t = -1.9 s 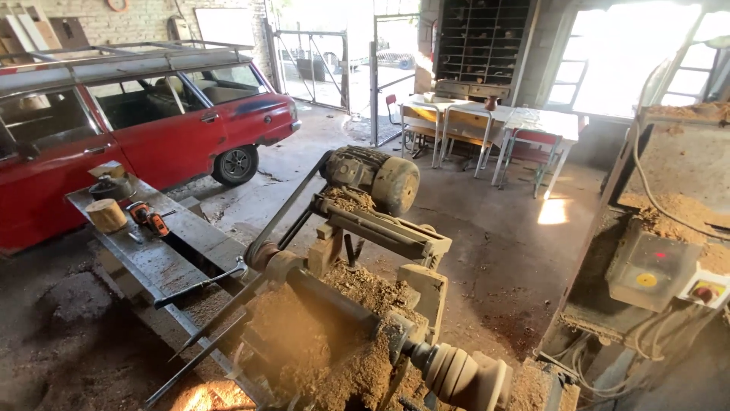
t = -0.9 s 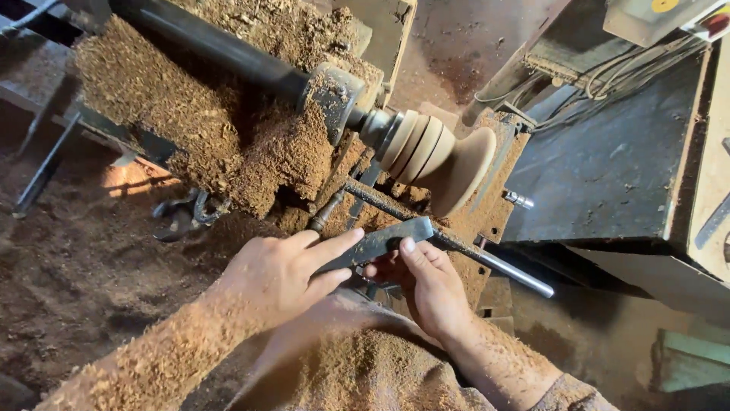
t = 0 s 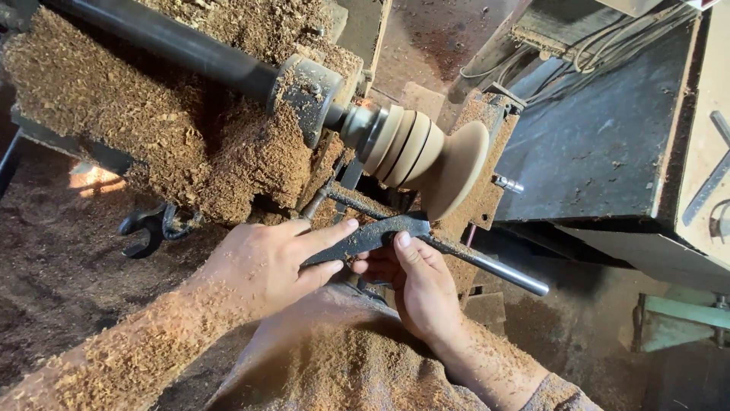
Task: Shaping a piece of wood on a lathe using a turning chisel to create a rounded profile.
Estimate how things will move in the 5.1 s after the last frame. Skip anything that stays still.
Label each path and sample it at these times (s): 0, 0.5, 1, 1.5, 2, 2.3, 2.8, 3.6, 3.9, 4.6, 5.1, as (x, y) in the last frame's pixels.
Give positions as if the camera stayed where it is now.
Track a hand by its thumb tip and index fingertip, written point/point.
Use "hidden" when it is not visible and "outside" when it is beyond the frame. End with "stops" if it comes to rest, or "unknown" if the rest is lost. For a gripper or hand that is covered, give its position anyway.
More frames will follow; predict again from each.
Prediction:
flat steel turning chisel: (363, 240) (365, 242) (376, 256) (392, 268) (406, 276) (413, 283) (437, 317) (420, 306) (423, 304) (430, 297) (436, 295)
left hand: (336, 263)/(351, 223) (339, 268)/(352, 227) (353, 290)/(359, 246) (380, 309)/(374, 262) (403, 323)/(387, 279) (415, 328)/(392, 281) (427, 340)/(406, 307) (427, 280)/(430, 285) (432, 274)/(433, 285) (438, 263)/(418, 288) (445, 264)/(414, 289)
right hand: (402, 236)/(378, 250) (403, 236)/(386, 251) (409, 242)/(398, 265) (420, 249)/(406, 271) (430, 257)/(409, 279) (433, 262)/(411, 276) (502, 343)/(459, 318) (394, 356)/(432, 302) (395, 350)/(439, 295) (405, 347)/(444, 293) (419, 349)/(449, 294)

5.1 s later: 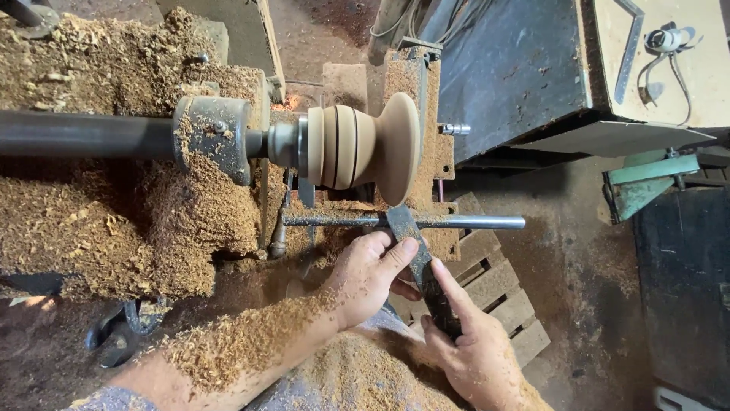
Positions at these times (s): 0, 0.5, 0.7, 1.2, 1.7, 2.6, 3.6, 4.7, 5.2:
flat steel turning chisel: (423, 269) (434, 262) (433, 260) (425, 268) (412, 275) (416, 270) (432, 261) (405, 276) (391, 280)
left hand: (419, 239)/(400, 274) (424, 235)/(429, 257) (426, 234)/(427, 262) (419, 240)/(412, 268) (410, 244)/(399, 272) (411, 243)/(394, 272) (425, 234)/(415, 268) (408, 245)/(398, 272) (395, 336)/(415, 336)
right hand: (428, 325)/(435, 261) (445, 314)/(444, 255) (447, 316)/(445, 254) (434, 325)/(437, 262) (403, 330)/(419, 263) (408, 321)/(420, 253) (442, 317)/(443, 255) (393, 333)/(419, 267) (377, 352)/(420, 279)

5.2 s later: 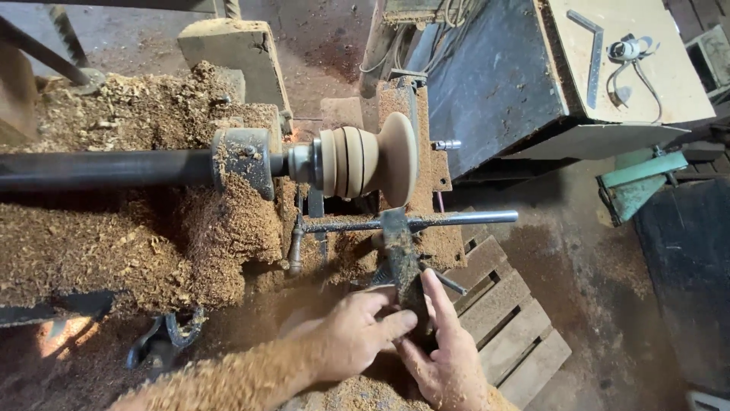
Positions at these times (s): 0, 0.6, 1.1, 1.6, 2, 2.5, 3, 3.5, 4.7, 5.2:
flat steel turning chisel: (405, 272) (352, 282) (360, 300) (374, 290) (384, 291) (389, 287) (387, 287) (377, 284) (352, 273) (368, 280)
left hand: (414, 316)/(432, 318) (359, 329)/(366, 322) (391, 347)/(345, 315) (391, 321)/(382, 286) (409, 313)/(413, 331) (419, 308)/(399, 288) (419, 310)/(394, 292) (394, 312)/(380, 337) (355, 298)/(344, 284) (390, 305)/(371, 333)
right hand: (399, 342)/(431, 271) (420, 291)/(418, 256) (413, 182)/(410, 129) (414, 287)/(394, 282) (410, 328)/(363, 289) (405, 280)/(378, 279) (406, 279)/(377, 278) (396, 283)/(365, 272) (364, 268)/(343, 253) (399, 283)/(368, 272)

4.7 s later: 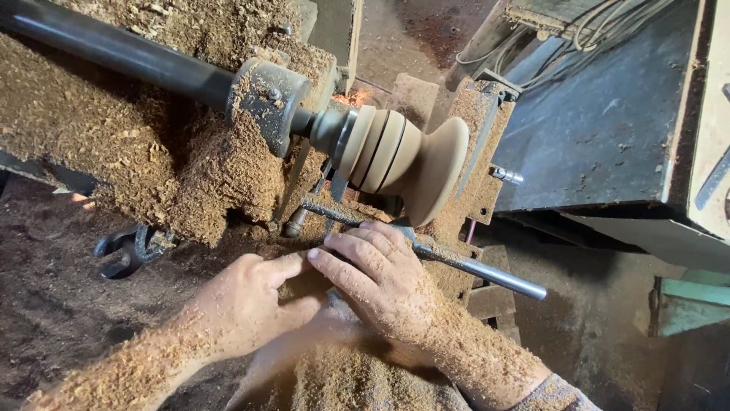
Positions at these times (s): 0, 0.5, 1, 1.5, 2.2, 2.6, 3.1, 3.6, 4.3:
flat steel turning chisel: (336, 265) (359, 285) (379, 307) (369, 323) (330, 197) (323, 202) (323, 220) stops
left hand: (318, 298)/(318, 276) (352, 323)/(321, 340) (392, 337)/(377, 340) (358, 355)/(346, 322) (323, 216)/(321, 202) (318, 245)/(314, 219) (251, 334)/(250, 313) (226, 321)/(232, 303) (228, 332)/(237, 317)
right hand: (329, 279)/(314, 252) (358, 316)/(332, 286) (401, 325)/(363, 313) (424, 374)/(407, 352) (419, 386)/(413, 370) (408, 391)/(406, 375) (517, 319)/(503, 311) (508, 323)/(516, 302) (470, 282)/(507, 238)

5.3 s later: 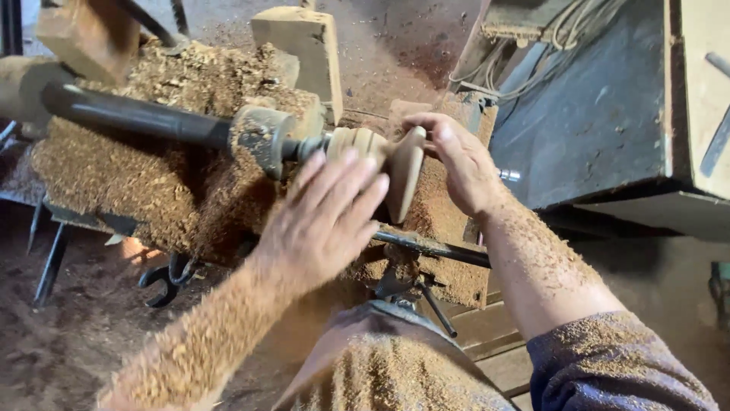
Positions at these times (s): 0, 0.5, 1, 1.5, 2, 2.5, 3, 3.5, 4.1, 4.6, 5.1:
grooved wooden workpiece with flared rim: (378, 166) (387, 170) (389, 168) (391, 166) (394, 165) (392, 166) (381, 165) (388, 160) (389, 164) (382, 163) (379, 160)
left hand: (380, 221)/(380, 178) (366, 182)/(399, 135) (364, 171)/(396, 139) (365, 167)/(390, 143) (368, 166)/(385, 148) (366, 185)/(379, 156) (349, 200)/(333, 167) (337, 214)/(331, 175) (367, 203)/(342, 143) (376, 196)/(348, 133) (386, 160)/(359, 125)
right hand: (441, 125)/(403, 123) (441, 124)/(411, 123) (436, 115)/(409, 119) (424, 154)/(403, 123) (422, 161)/(397, 132) (435, 154)/(406, 116) (423, 179)/(397, 175) (399, 176)/(398, 117) (393, 181)/(387, 154) (393, 172)/(398, 130) (386, 167)/(394, 133)

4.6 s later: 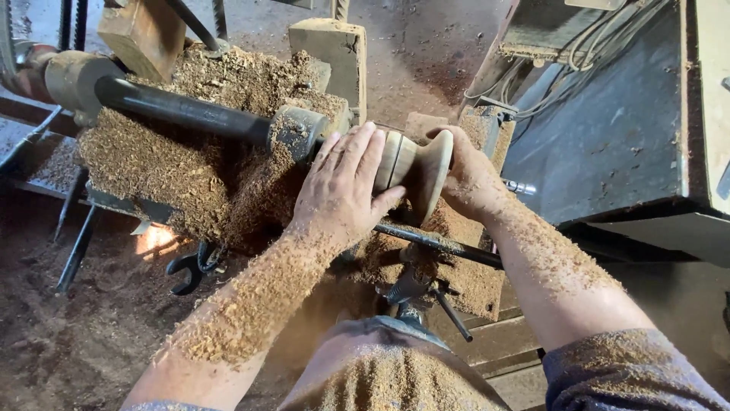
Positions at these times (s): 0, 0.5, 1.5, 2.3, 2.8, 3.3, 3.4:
left hand: (408, 194)/(386, 133) (419, 160)/(393, 128) (422, 133)/(394, 139) (414, 136)/(396, 138) (417, 145)/(385, 155) (406, 137)/(377, 143) (407, 144)/(377, 150)
right hand: (423, 173)/(429, 135) (416, 168)/(424, 137) (439, 170)/(441, 136) (458, 192)/(450, 196) (425, 219)/(412, 206) (408, 217)/(422, 215) (411, 213)/(428, 218)

